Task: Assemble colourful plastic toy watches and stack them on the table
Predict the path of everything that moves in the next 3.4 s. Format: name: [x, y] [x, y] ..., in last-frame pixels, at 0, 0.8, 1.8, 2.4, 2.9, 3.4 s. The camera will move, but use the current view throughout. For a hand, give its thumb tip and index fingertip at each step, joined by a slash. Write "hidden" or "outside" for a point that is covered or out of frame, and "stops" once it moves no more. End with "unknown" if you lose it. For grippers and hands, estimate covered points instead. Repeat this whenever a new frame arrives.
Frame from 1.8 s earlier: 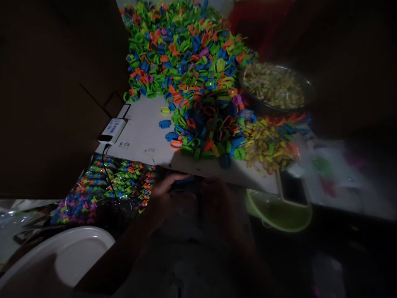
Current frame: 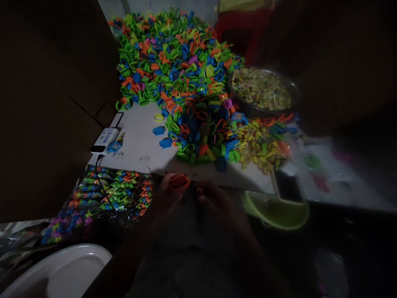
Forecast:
orange toy watch: [179, 180] [188, 194] [143, 161] [121, 148] stops
green toy watch: hidden hidden [183, 155] [178, 158] [185, 185] [189, 191]
small yellow wrapped stick: hidden hidden [155, 156] [130, 141] stops
left hand: [185, 186]/[182, 176] [198, 201]/[192, 185] [151, 160]/[145, 154] [182, 156]/[181, 156] [190, 192]/[186, 174] [200, 205]/[182, 184]
right hand: [197, 196]/[193, 187] [205, 195]/[198, 193] [233, 173]/[239, 163] [239, 176]/[237, 174] [205, 190]/[199, 188] [205, 198]/[201, 196]

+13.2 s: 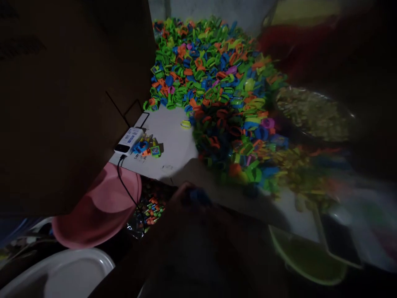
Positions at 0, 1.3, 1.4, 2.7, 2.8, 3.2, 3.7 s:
blue toy watch: [198, 197] [220, 243] [215, 242] [168, 143] stops
left hand: [207, 211]/[200, 194] [229, 247]/[221, 226] [225, 242]/[220, 229] unknown

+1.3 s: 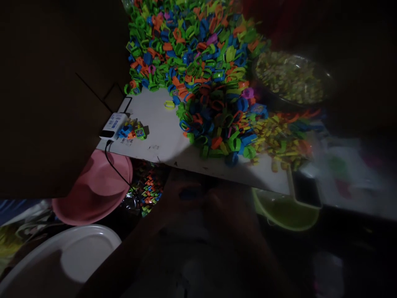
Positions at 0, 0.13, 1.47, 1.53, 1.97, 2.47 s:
blue toy watch: [191, 194] [189, 195] [145, 119] stops
right hand: [204, 203]/[202, 207] [200, 199]/[198, 197] [223, 181]/[218, 178] [221, 182]/[216, 179] [228, 189]/[224, 186] [224, 193]/[218, 194]

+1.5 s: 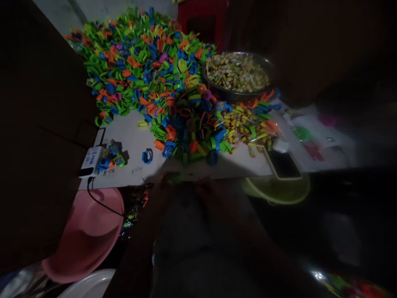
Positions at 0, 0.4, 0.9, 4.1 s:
green toy watch: hidden [187, 194] [189, 195] [113, 154]
blue toy watch: [147, 156] [147, 156] [147, 156] [185, 199]
right hand: [200, 189]/[196, 186] [206, 194]/[203, 191] [206, 197]/[201, 200] [202, 202]/[200, 196]

